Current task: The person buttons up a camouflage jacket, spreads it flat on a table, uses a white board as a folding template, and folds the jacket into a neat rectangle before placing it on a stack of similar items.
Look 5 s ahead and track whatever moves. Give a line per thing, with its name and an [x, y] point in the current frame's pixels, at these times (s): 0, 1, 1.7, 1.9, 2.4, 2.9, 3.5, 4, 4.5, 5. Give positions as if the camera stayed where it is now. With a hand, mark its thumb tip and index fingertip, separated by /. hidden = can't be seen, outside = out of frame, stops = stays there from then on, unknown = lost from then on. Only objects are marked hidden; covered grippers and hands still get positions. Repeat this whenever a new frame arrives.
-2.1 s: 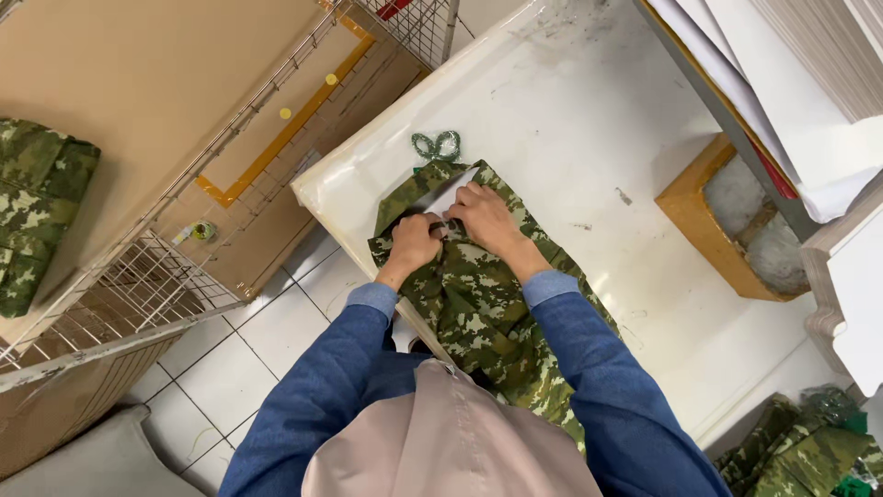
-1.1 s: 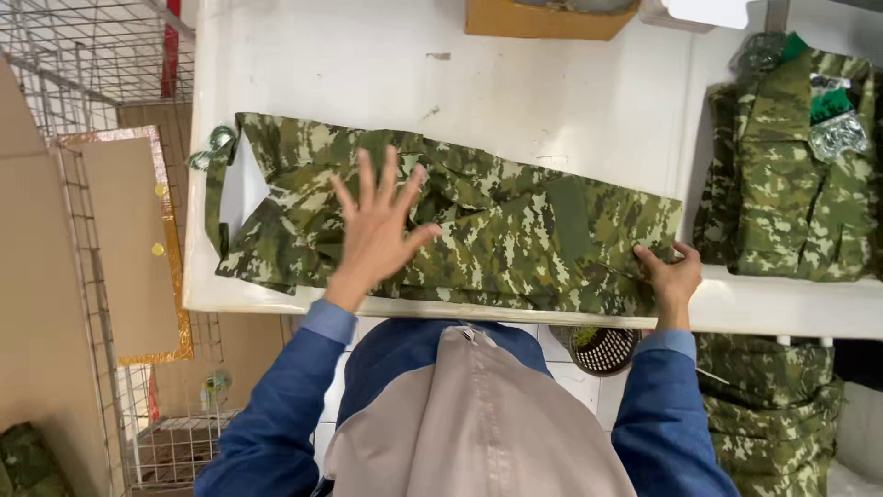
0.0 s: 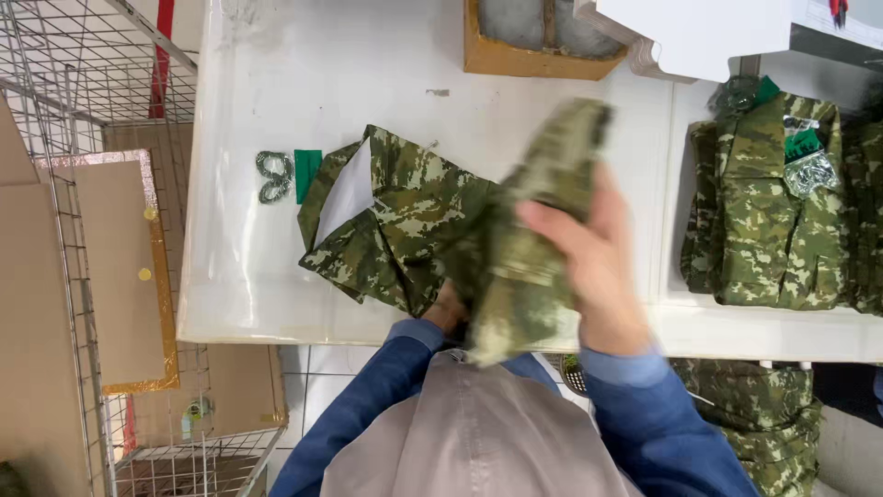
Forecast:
camouflage jacket: [455, 232] [413, 185] [442, 255] [445, 249] [446, 238] [447, 241] [445, 239] stops
left hand: [470, 265]/[465, 237] [379, 282]/[361, 280] [379, 318]/[370, 345] [391, 295]/[363, 291] [416, 227]/[400, 215] [421, 195]/[397, 224] [403, 184]/[386, 215] [392, 194]/[377, 196] [381, 172]/[378, 165] [401, 191]/[394, 164]
right hand: [570, 216]/[589, 188] [480, 271]/[505, 248] [502, 316]/[514, 335] [503, 278]/[530, 278] [480, 215]/[482, 208] [468, 199]/[479, 217] [467, 204]/[480, 199] [487, 187]/[504, 188] [489, 192]/[484, 157] [488, 196]/[480, 172]

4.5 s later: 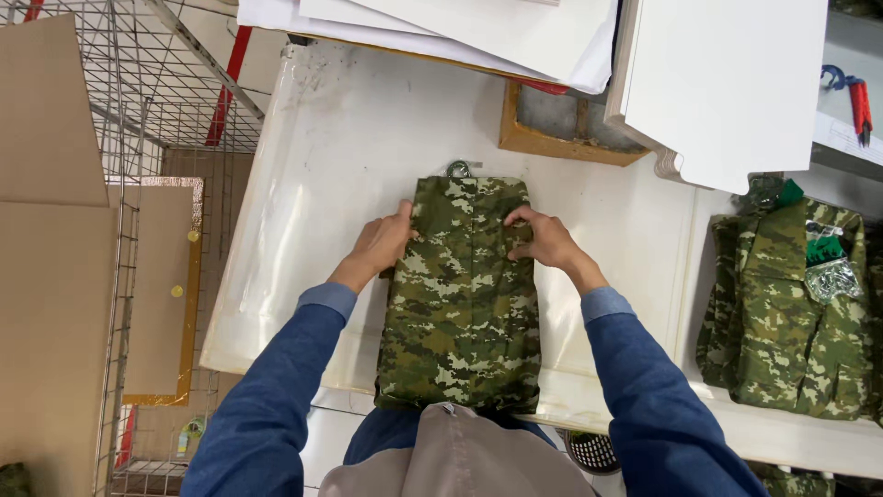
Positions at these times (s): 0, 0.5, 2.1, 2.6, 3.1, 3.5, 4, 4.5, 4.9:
camouflage jacket: [461, 293] [460, 299] [517, 310] [524, 320] [526, 308] [540, 314] [556, 311] [552, 317] [548, 318]
left hand: [410, 235]/[409, 228] [427, 256]/[424, 229] [443, 283]/[438, 288] [451, 306]/[441, 305] [448, 298]/[435, 294] [461, 311]/[456, 308] [460, 313]/[455, 310] stops
right hand: [509, 264]/[507, 231] [508, 268]/[503, 244] [516, 223]/[526, 211] [517, 227]/[524, 223] [611, 125]/[620, 113] [632, 141]/[622, 133] [486, 312]/[481, 308] [466, 303]/[466, 297] [462, 309]/[463, 301]

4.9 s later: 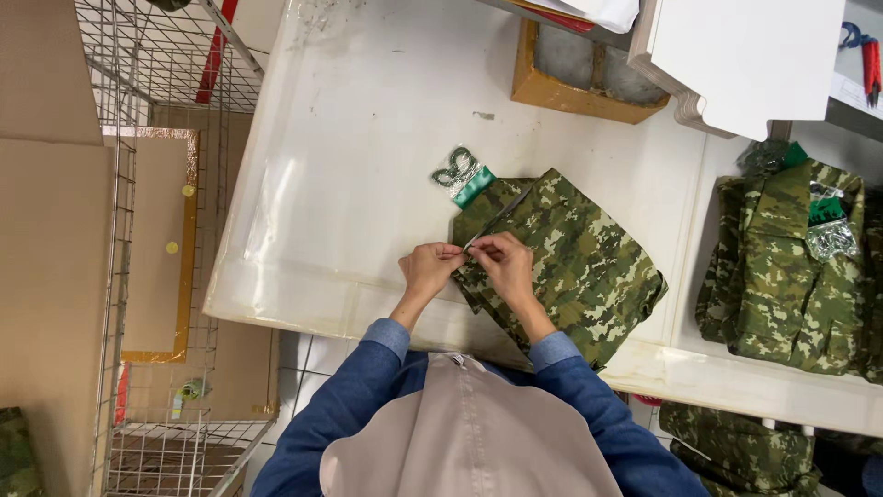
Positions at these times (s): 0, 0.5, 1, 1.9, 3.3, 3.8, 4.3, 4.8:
camouflage jacket: [560, 265] [561, 268] [557, 265] [532, 257] [528, 261] [528, 260] [528, 265] [555, 243]
left hand: [467, 263]/[462, 259] [461, 265]/[462, 260] [456, 262]/[456, 253] [454, 257]/[456, 237] [496, 200]/[483, 197] [486, 200]/[487, 191] [489, 196]/[489, 189] [487, 151]/[486, 147]
right hand: [474, 256]/[475, 248] [472, 248]/[468, 242] [472, 253]/[470, 250] [637, 112]/[638, 103] [514, 191]/[511, 183] [500, 182]/[496, 173] [592, 233]/[604, 210] [607, 315]/[618, 306]

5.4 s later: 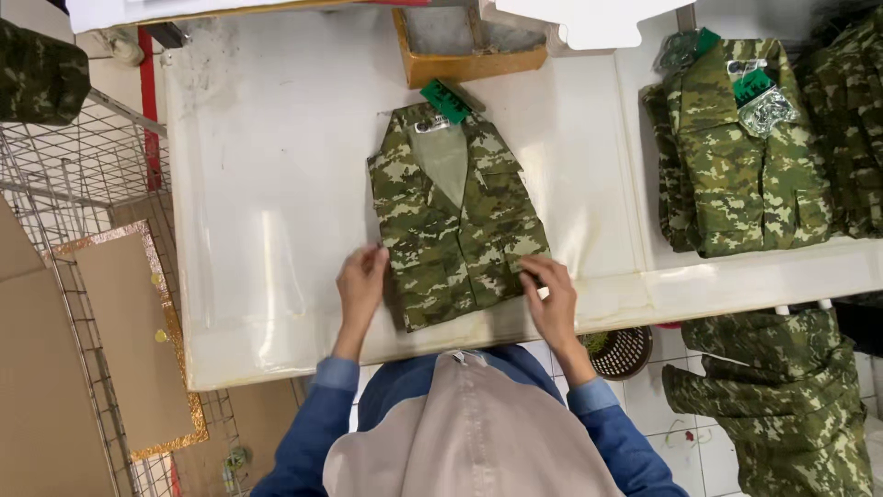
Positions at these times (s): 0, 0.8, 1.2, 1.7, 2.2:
camouflage jacket: [455, 221] [460, 223] [622, 242] [785, 163] [827, 147]
left hand: [392, 248]/[377, 249] [423, 175]/[404, 171] [616, 234]/[616, 195] [777, 116]/[740, 87] [863, 167]/[855, 134]
right hand: [518, 282]/[517, 265] [492, 292]/[498, 296] [587, 324]/[595, 323] [818, 233]/[814, 237] [819, 198]/[844, 188]

